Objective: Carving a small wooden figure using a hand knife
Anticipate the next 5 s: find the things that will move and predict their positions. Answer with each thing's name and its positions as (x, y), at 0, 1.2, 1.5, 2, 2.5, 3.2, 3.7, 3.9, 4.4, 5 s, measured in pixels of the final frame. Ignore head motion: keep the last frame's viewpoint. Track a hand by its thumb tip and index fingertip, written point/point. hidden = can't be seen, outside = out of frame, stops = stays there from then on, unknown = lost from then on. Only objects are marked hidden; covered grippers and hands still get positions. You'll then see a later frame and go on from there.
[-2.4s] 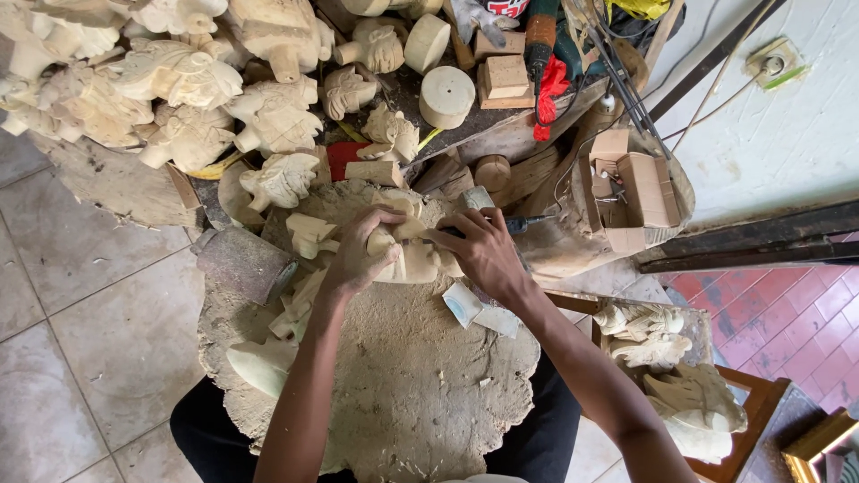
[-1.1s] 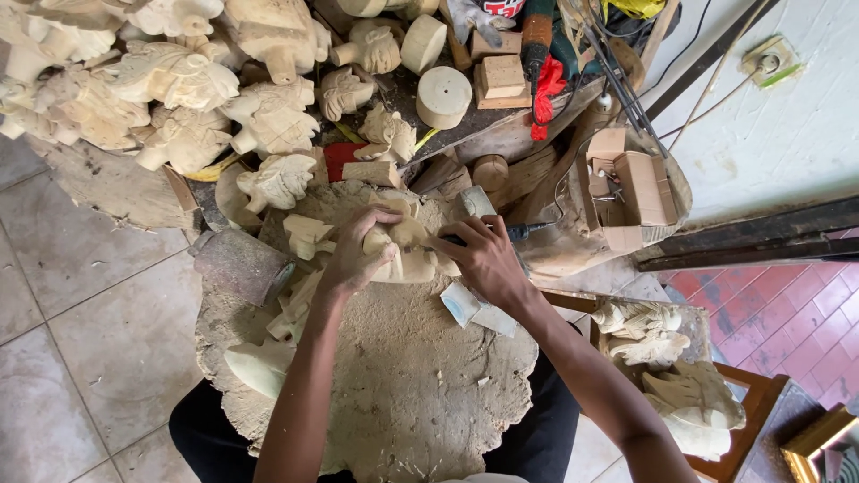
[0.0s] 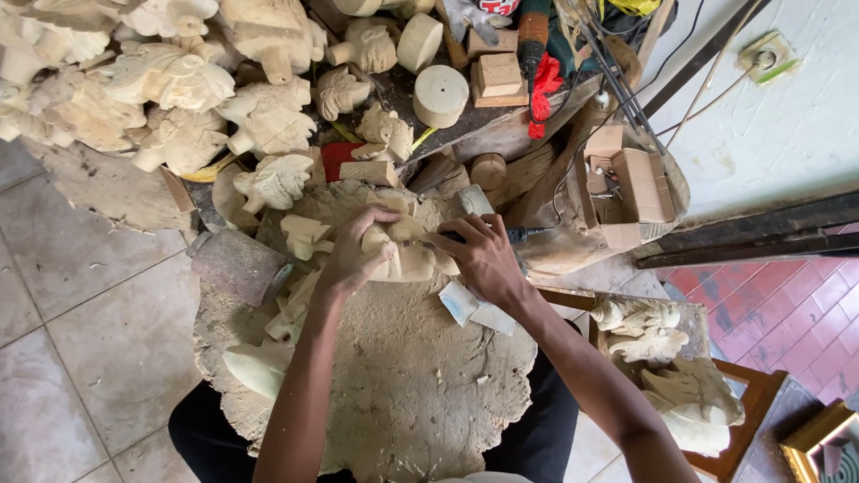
corded rotary carving tool: (471, 236) (469, 226) (469, 231) (467, 237) (469, 239) (466, 226) (458, 218) stops
right hand: (443, 246)/(436, 243) (446, 238)/(434, 227) (439, 242)/(432, 237) (439, 245)/(423, 239) (439, 247)/(426, 241) (447, 238)/(439, 230) (440, 222)/(429, 211) (434, 229)/(422, 219) (437, 224)/(423, 213) (441, 225)/(428, 218)

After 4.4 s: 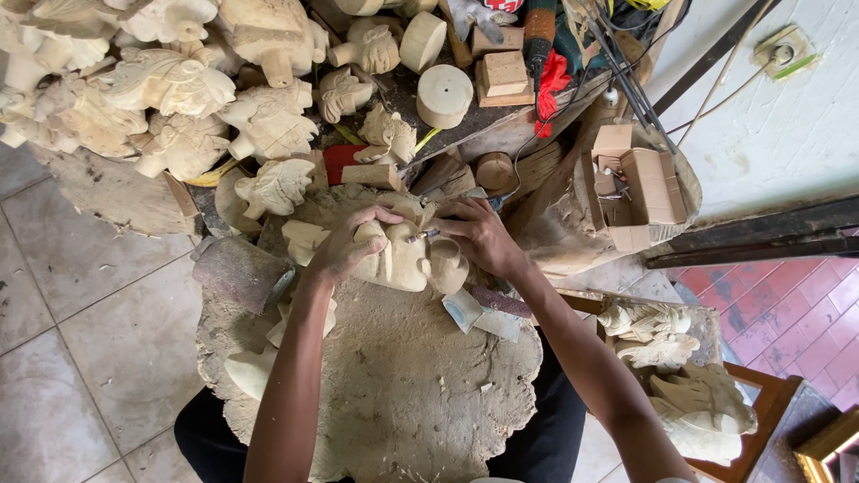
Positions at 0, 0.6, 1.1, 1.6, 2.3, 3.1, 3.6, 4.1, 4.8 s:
corded rotary carving tool: (458, 221) (459, 221) (460, 223) (467, 231) (470, 251) (475, 249) (472, 250) (472, 248) (468, 242)
left hand: (386, 244)/(398, 225) (387, 244)/(399, 225) (389, 244)/(401, 223) (389, 246)/(400, 224) (396, 241)/(401, 221) (389, 227)/(390, 221) stops
right hand: (438, 232)/(424, 221) (442, 233)/(429, 225) (439, 237)/(428, 230) (446, 249)/(434, 240) (441, 254)/(435, 250) (453, 251)/(444, 242) (449, 252)/(440, 246) (450, 251)/(443, 252) (441, 247)/(432, 242)

